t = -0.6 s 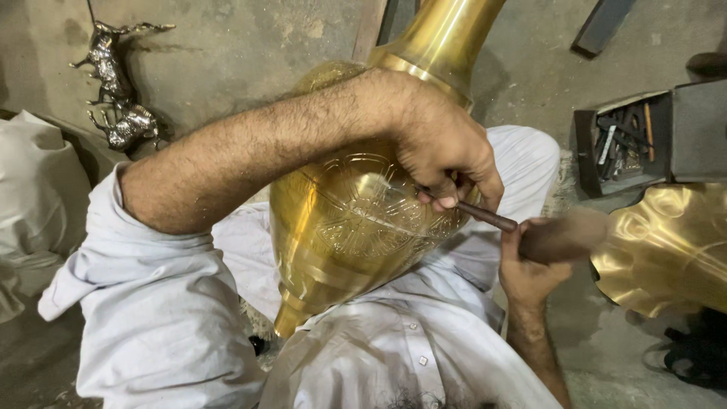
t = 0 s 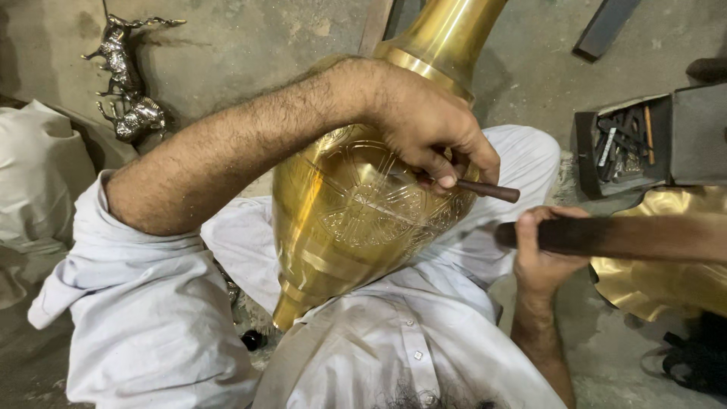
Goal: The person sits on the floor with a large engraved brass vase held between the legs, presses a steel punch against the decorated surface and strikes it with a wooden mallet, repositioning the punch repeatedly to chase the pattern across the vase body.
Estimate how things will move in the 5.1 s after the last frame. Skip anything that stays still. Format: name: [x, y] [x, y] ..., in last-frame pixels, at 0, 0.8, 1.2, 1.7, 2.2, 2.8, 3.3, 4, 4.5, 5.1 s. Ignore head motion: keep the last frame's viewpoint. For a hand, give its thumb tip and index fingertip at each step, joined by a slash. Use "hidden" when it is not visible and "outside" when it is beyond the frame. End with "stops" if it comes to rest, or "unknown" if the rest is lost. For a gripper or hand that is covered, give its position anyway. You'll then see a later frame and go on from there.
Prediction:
steel punch: [479, 189] [478, 174] [476, 150] [457, 132] [437, 120] [423, 122] [439, 132] [464, 153] [467, 189] [465, 161]
wooden mallet: [625, 237] [569, 185] [622, 143] [538, 109] [532, 72] outside [600, 36] [588, 126] [539, 179] [623, 164]
left hand: [447, 194]/[488, 193] [448, 184]/[488, 168] [449, 172]/[480, 142] [442, 159]/[463, 120] [424, 152]/[433, 107] [417, 154]/[420, 110] [428, 164]/[438, 120] [441, 182]/[472, 145] [438, 205]/[486, 184] [440, 185]/[472, 155]
right hand: [528, 217]/[559, 210] [523, 204]/[548, 199] [547, 180]/[568, 167] [550, 138]/[570, 124] [564, 118]/[577, 83] [557, 85]/[577, 43] [543, 123]/[552, 102] [527, 172]/[548, 160] [523, 194]/[543, 188] [535, 189]/[561, 177]

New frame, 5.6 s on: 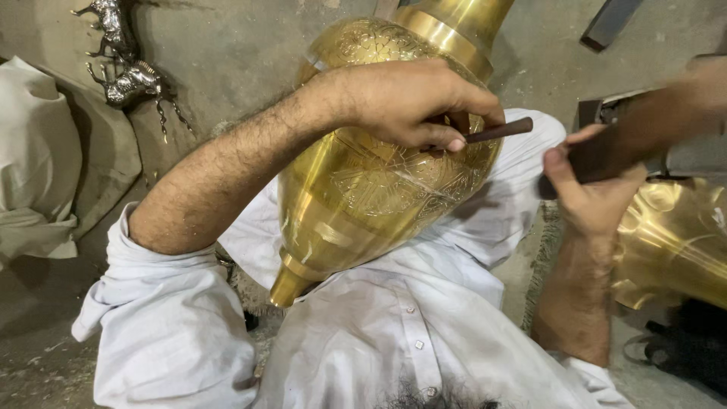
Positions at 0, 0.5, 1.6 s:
steel punch: [492, 133] [487, 156] [478, 151]
wooden mallet: [642, 134] [626, 178] [621, 174]
left hand: [466, 156]/[503, 127] [454, 166]/[497, 154] [449, 165]/[495, 148]
right hand: [542, 152]/[562, 148] [520, 169]/[547, 163] [532, 176]/[555, 174]

